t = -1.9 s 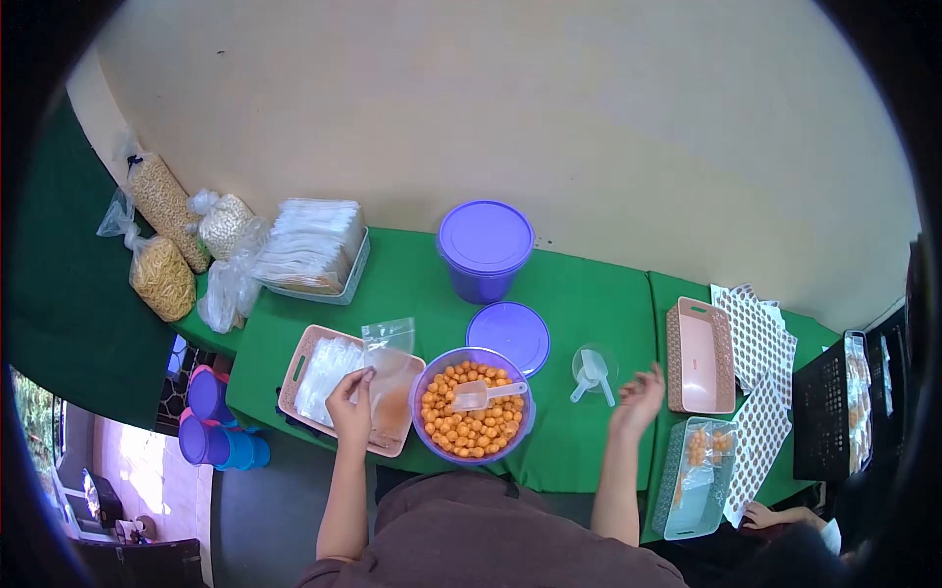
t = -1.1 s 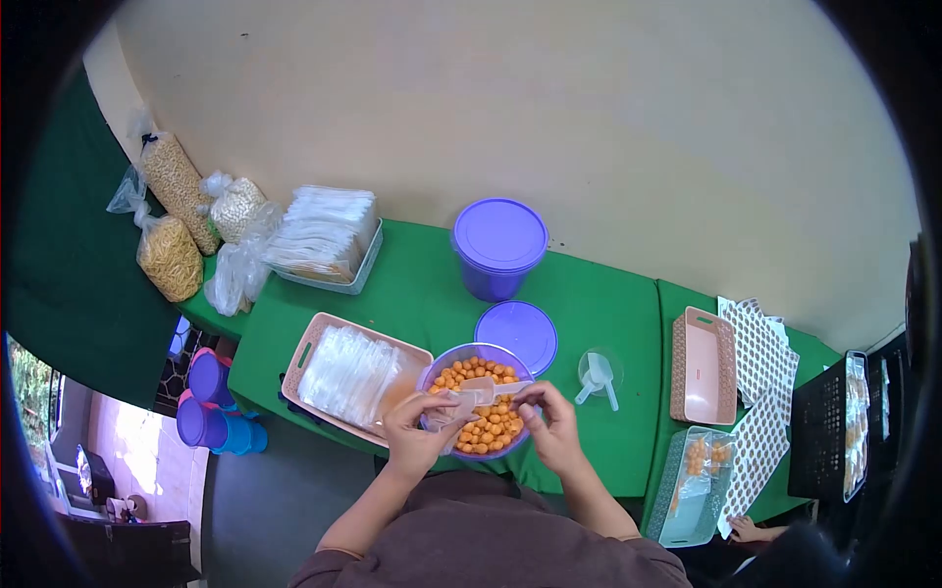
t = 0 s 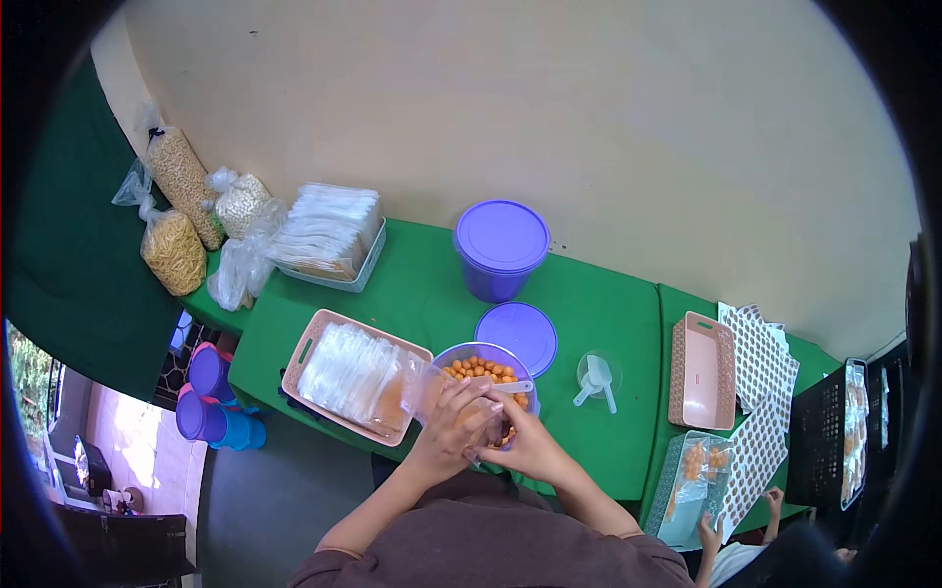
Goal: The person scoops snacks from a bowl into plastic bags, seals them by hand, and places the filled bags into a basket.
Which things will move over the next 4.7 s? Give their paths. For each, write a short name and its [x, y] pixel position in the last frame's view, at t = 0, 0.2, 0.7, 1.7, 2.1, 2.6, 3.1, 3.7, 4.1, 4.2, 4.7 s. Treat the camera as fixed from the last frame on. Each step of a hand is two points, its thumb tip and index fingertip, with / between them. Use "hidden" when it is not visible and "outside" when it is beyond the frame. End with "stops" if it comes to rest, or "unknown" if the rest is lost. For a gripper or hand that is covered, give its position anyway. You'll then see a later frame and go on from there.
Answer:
clear plastic scoop: [493, 387] [493, 387] [493, 387] [475, 391] [473, 362] [470, 377] [474, 392] [495, 390] [505, 387] stops
clear zip bag: [442, 400] [438, 400] [432, 408] [384, 399] [393, 409] [390, 401] [385, 400] [407, 393] [413, 390] [414, 389] [427, 394]
left hand: [483, 436]/[497, 405] [482, 436]/[491, 404] [487, 443]/[502, 426] [418, 400]/[383, 379] [421, 411]/[393, 388] [414, 408]/[392, 383] [421, 406]/[406, 377] [463, 413]/[467, 373] [467, 409]/[474, 369] [468, 409]/[472, 370] [481, 414]/[480, 370]
right hand: [477, 445]/[482, 392] [477, 444]/[485, 394] [480, 439]/[490, 405] [503, 398]/[502, 379] [499, 375]/[496, 367] [487, 378]/[487, 374] [494, 383]/[500, 382] [518, 376]/[528, 375] [528, 374]/[538, 372] stops

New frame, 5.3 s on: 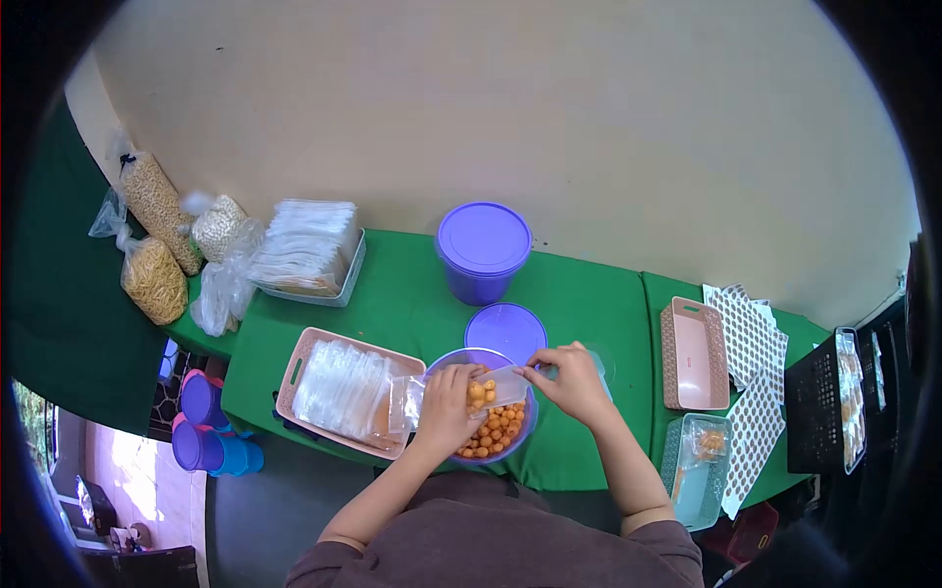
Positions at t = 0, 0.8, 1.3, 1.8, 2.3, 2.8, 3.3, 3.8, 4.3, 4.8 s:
clear plastic scoop: [503, 385] [501, 399] hidden hidden hidden [494, 405] stops
clear zip bag: [430, 401] [420, 391] [465, 416] [481, 407] [485, 400] [475, 415] [480, 431] [707, 433] [688, 488] [688, 488]
clear zip bag: hidden hidden hidden hidden hidden hidden hidden hidden [375, 383] [437, 387]
left hand: [483, 412]/[478, 370] [441, 395]/[410, 369] [487, 435]/[475, 384] [498, 442]/[482, 363] [490, 429]/[489, 403] [473, 405]/[472, 392] [461, 397]/[476, 390] [388, 408]/[377, 384] [357, 387]/[355, 383] [401, 426]/[375, 420]
right hand: [522, 370]/[535, 368] [522, 397]/[522, 385] [487, 417]/[485, 408] [498, 405]/[498, 403] [520, 390]/[523, 387] [499, 396]/[503, 389] [504, 398]/[495, 397] [729, 451]/[730, 452] [711, 404]/[736, 423] [456, 407]/[464, 372]

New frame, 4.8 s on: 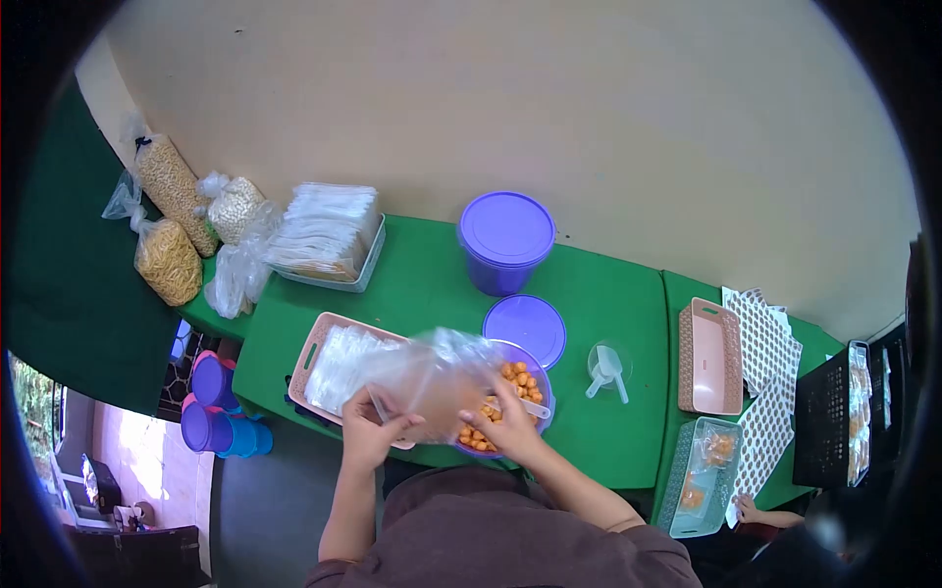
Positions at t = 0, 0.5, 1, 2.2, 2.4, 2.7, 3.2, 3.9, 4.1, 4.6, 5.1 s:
clear plastic scoop: [527, 407] [527, 407] [527, 407] [527, 407] [527, 407] [527, 407] [527, 407] [509, 399] [502, 395] [505, 407] [488, 397]
clear zip bag: [456, 379] [548, 357] [478, 404] [500, 426] [498, 425] [490, 430] [458, 435] [389, 421] [372, 413] [397, 418] [408, 411]
left hand: [417, 418]/[391, 410] [400, 397]/[372, 370] [478, 418]/[461, 373] [522, 454]/[528, 414] [516, 447]/[519, 410] [504, 435]/[501, 415] [444, 433]/[442, 388] [391, 417]/[364, 390] [391, 405]/[359, 387] [421, 415]/[397, 392] [435, 415]/[413, 389]
right hand: [475, 400]/[485, 365] [552, 371]/[543, 370] [504, 418]/[506, 402] [523, 440]/[530, 424] [518, 438]/[526, 423] [521, 424]/[528, 407] [505, 431]/[499, 421] [520, 415]/[528, 392] [519, 408]/[522, 393] [517, 419]/[517, 412] [502, 408]/[505, 401]

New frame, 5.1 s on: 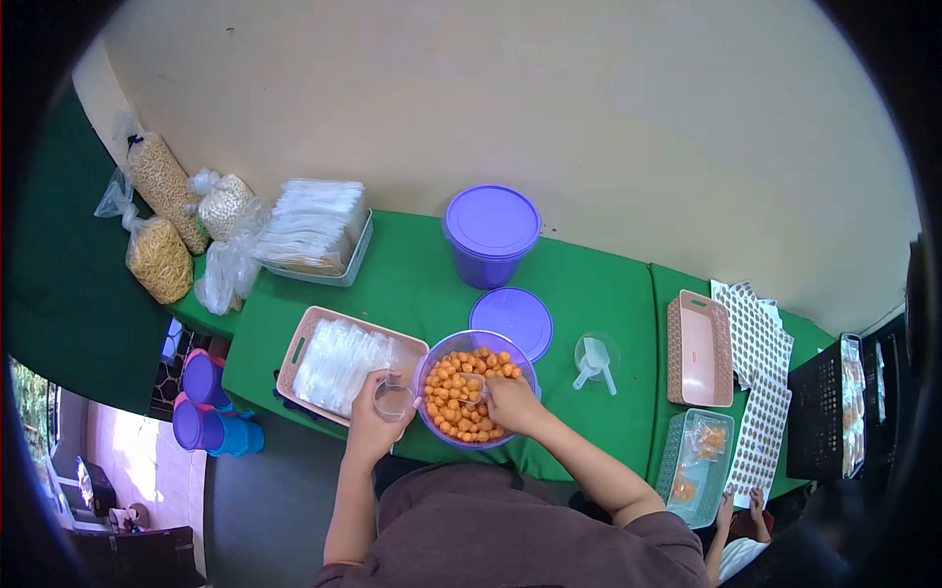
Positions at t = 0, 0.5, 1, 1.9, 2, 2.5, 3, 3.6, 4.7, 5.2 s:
clear plastic scoop: [474, 388] [483, 384] [505, 378] [520, 376] [517, 386] [528, 362] [496, 384] stops
clear zip bag: [391, 400] [409, 395] [475, 391] [476, 395] [479, 399] [443, 380] [485, 406] [506, 444] [689, 491] [689, 491]
clear zip bag: hidden hidden hidden hidden hidden hidden hidden hidden [412, 342] [488, 405]
left hand: [419, 404]/[397, 378] [437, 409]/[431, 368] [488, 417]/[474, 369] [496, 411]/[476, 363] [500, 414]/[483, 363] [428, 386]/[411, 348] [469, 389]/[470, 382] [485, 412]/[497, 411] [402, 367]/[399, 358] [489, 419]/[480, 401]
right hand: [488, 399]/[491, 392] [517, 394]/[513, 384] [526, 363]/[516, 350] [562, 370]/[566, 347] [540, 384]/[543, 362] [552, 348]/[554, 341] [498, 401]/[496, 385] [536, 410]/[527, 411] [607, 374]/[609, 352] [539, 411]/[539, 401]

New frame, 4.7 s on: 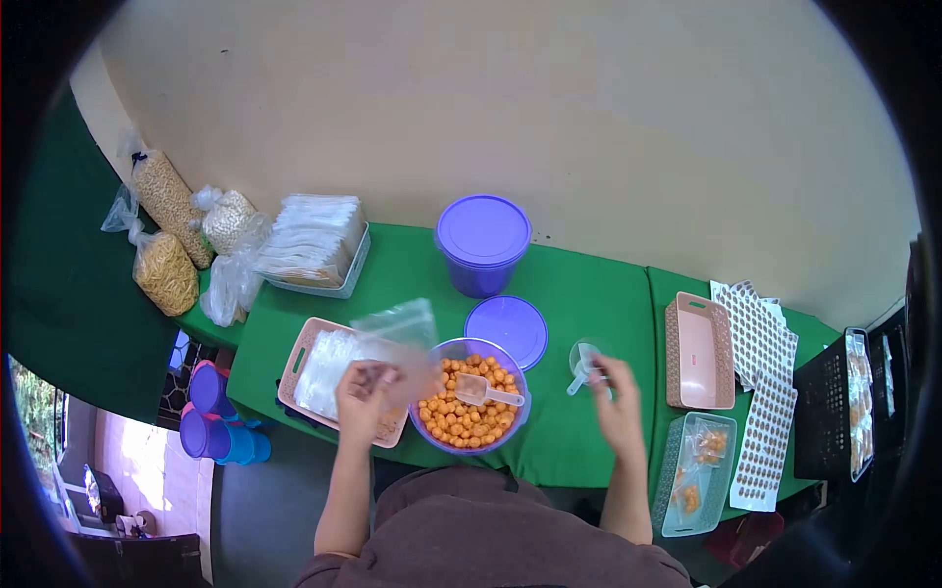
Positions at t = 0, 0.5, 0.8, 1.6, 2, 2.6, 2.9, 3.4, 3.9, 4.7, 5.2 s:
clear plastic scoop: [483, 391] [483, 391] [483, 391] [483, 391] [483, 391] [477, 392] [476, 356] [459, 372] [464, 389] [465, 385] [486, 386]
clear zip bag: [399, 350] [468, 410] [467, 430] [465, 441] [439, 431] [367, 399] [360, 405] [363, 407] [388, 402] [397, 394] [420, 405]
left hand: [389, 374]/[386, 365] [469, 424]/[461, 406] [469, 435]/[462, 419] [484, 451]/[474, 426] [463, 437]/[440, 405] [384, 393]/[357, 372] [380, 401]/[351, 378] [384, 407]/[359, 383] [408, 407]/[382, 380] [410, 411]/[386, 377] [446, 421]/[426, 380]
right hand: [591, 379]/[593, 357] [518, 416]/[518, 406] [492, 432]/[499, 430] [492, 437]/[503, 410] [464, 464]/[476, 387] [499, 400]/[506, 379] [498, 371]/[499, 365] [471, 382]/[474, 379] [472, 383]/[474, 372] [502, 363]/[491, 369] [546, 360]/[526, 365]

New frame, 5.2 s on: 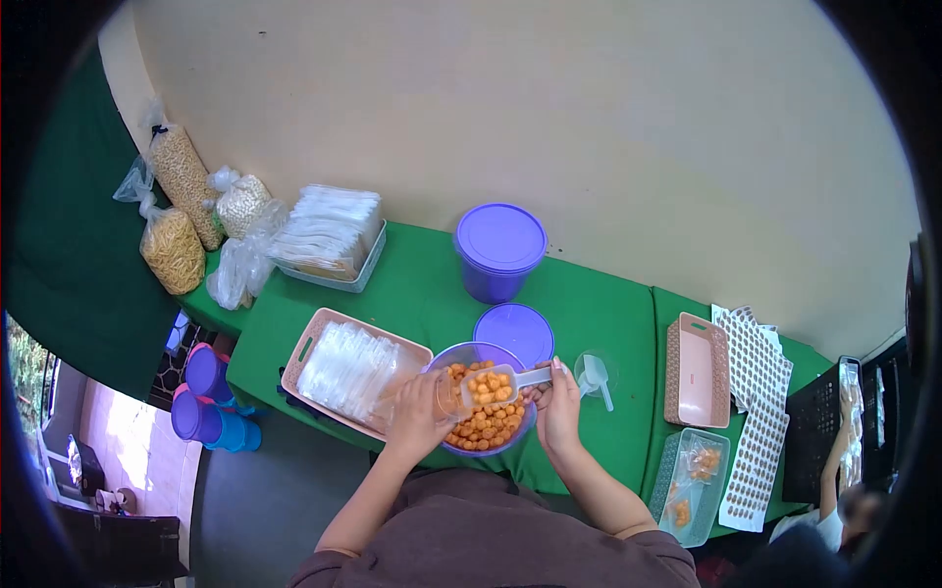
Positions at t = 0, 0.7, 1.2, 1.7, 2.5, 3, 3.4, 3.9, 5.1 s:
clear plastic scoop: [500, 385] [528, 372] [490, 419] [488, 388] [503, 392] hidden hidden hidden hidden
clear zip bag: [434, 400] [434, 400] [426, 395] [419, 395] [419, 404] [463, 427] [470, 413] [480, 432] [494, 451]
left hand: [458, 418]/[443, 375] [466, 414]/[444, 377] [446, 404]/[423, 372] [439, 408]/[417, 373] [443, 409]/[411, 374] [467, 414]/[464, 378] [474, 421]/[470, 387] [482, 411]/[485, 399] [490, 423]/[499, 423]
right hand: [561, 363]/[542, 366] [551, 352]/[547, 359] [497, 398]/[498, 404] [532, 362]/[520, 369] [519, 379]/[517, 382] [482, 400]/[483, 395] [489, 389]/[484, 383] [487, 392]/[482, 383] [504, 408]/[503, 402]

